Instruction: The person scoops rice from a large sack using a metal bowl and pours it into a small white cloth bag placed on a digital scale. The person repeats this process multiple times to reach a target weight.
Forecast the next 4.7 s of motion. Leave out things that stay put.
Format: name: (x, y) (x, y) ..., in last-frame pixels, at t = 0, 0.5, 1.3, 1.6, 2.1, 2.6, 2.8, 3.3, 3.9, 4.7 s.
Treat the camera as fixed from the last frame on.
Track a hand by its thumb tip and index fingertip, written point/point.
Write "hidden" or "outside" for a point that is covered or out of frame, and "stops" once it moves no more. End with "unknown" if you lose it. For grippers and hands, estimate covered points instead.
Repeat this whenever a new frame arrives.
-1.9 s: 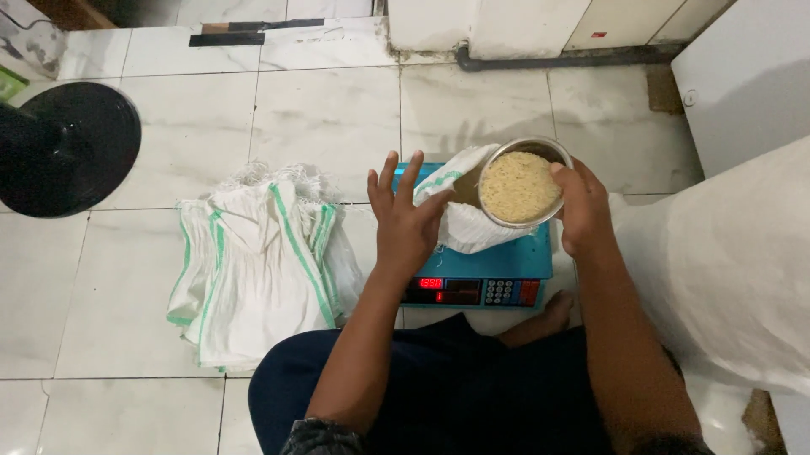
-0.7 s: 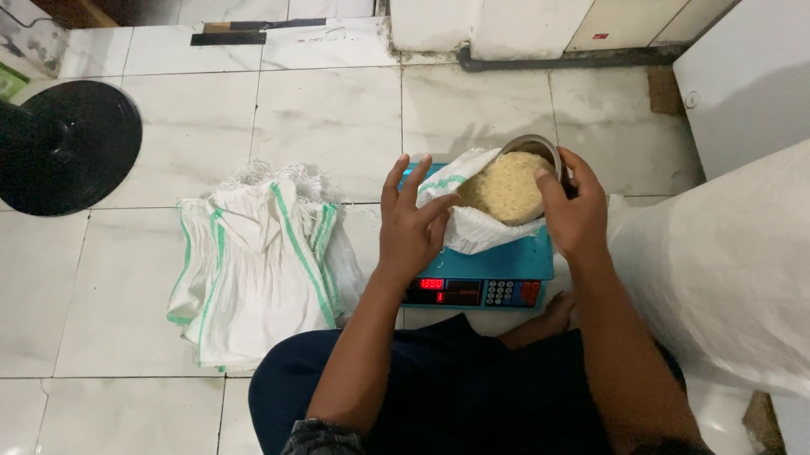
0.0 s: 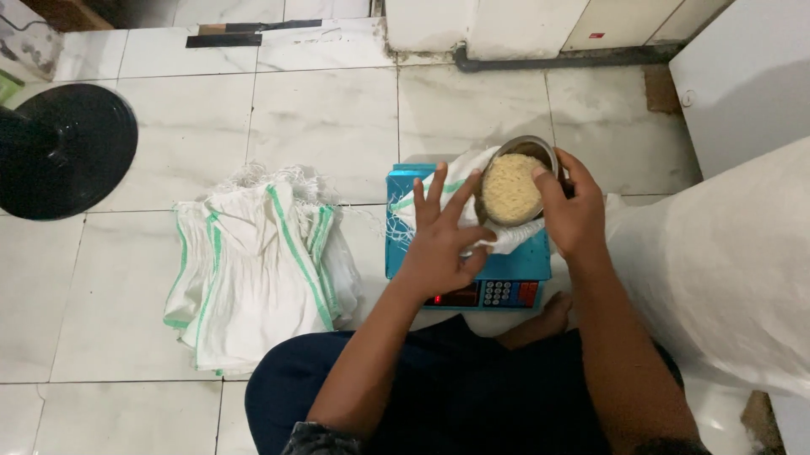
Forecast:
metal bowl: (519, 181) (516, 180) (517, 177) (514, 178) (510, 179) (514, 175) (515, 175) (508, 172) (598, 144) outside
left hand: (493, 243)/(494, 239) (450, 204)/(456, 202) (446, 202)/(454, 198) (438, 205)/(451, 193) (441, 206)/(451, 195) (445, 205)/(454, 194) (443, 206)/(454, 196) (442, 206)/(455, 196) (427, 219)/(429, 177) (353, 230)/(365, 230)
right hand: (533, 163)/(549, 148) (525, 171)/(550, 148) (525, 176)/(551, 143) (531, 171)/(549, 142) (513, 180)/(543, 142) (506, 189)/(541, 141) (508, 190)/(543, 140) (485, 202)/(519, 139) (561, 202)/(627, 147) outside

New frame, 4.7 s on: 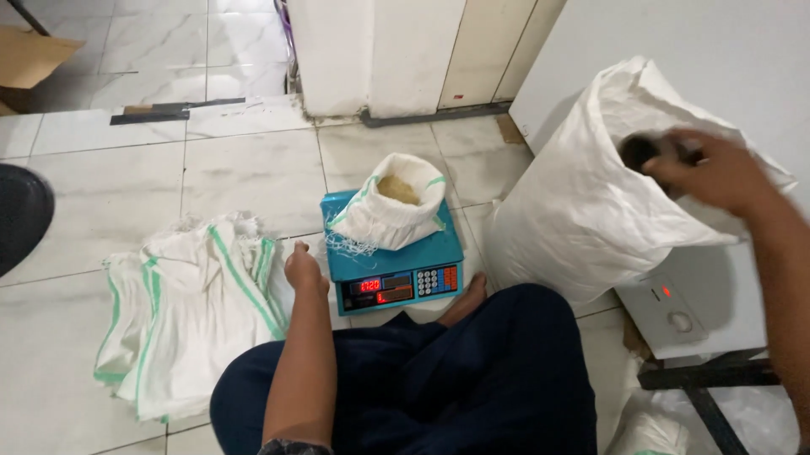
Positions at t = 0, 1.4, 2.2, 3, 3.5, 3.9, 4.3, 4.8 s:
metal bowl: (656, 157) (669, 155) (525, 96) (430, 163) stops
left hand: (298, 244)/(308, 247) (299, 244)/(309, 247) (313, 222)/(311, 219) (376, 200)/(378, 193) (381, 201)/(387, 197) (375, 199)/(381, 195) stops
right hand: (648, 166)/(670, 136) (697, 154)/(692, 159) (570, 90)/(534, 89) (451, 149)/(452, 144) (439, 160)/(450, 146) (434, 165)/(451, 145) (428, 169)/(447, 140) (432, 167)/(454, 144)

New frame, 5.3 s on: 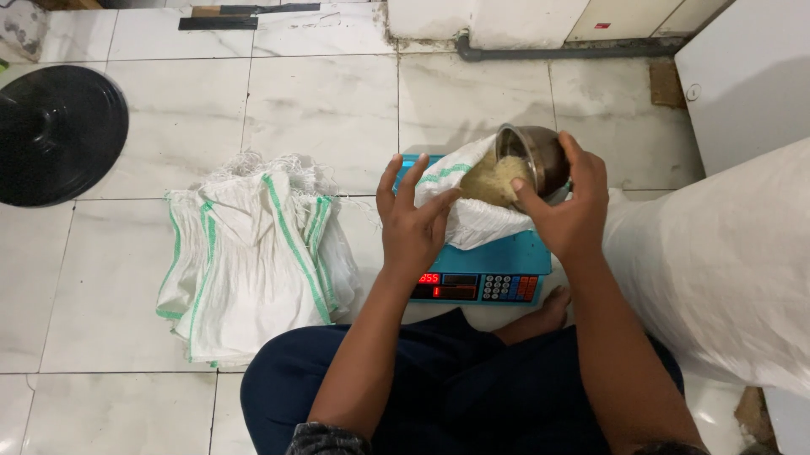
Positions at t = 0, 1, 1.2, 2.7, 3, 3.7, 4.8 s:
metal bowl: (532, 164) (550, 151) (594, 141) hidden outside outside (547, 148)
left hand: (448, 197)/(459, 192) (442, 203)/(463, 189) (459, 223)/(480, 183) (334, 212)/(342, 216) (331, 223)/(344, 222) (341, 219)/(353, 219) (446, 192)/(453, 183)
right hand: (517, 179)/(566, 130) (572, 160)/(614, 126) (673, 147)/(615, 148) unknown

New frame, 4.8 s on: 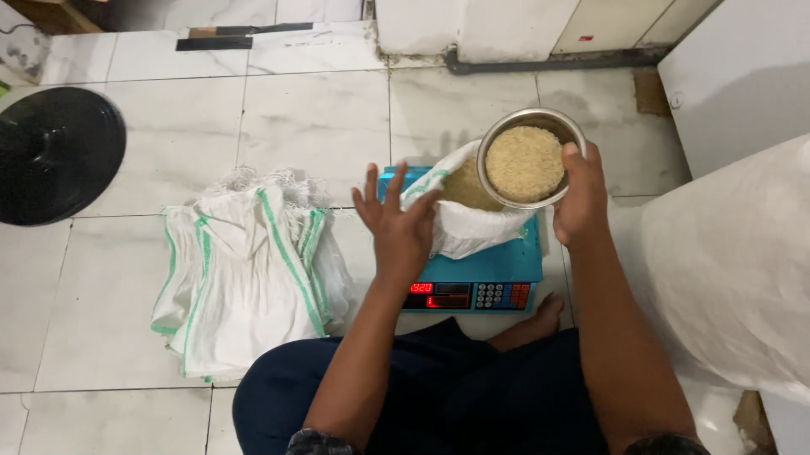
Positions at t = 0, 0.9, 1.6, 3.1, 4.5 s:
left hand: (433, 204)/(439, 195) (441, 211)/(449, 206) (438, 211)/(449, 204) (433, 213)/(455, 202) (427, 238)/(428, 214)
right hand: (573, 141)/(563, 130) (554, 164)/(572, 130) (562, 162)/(579, 130) (562, 157)/(569, 128) outside

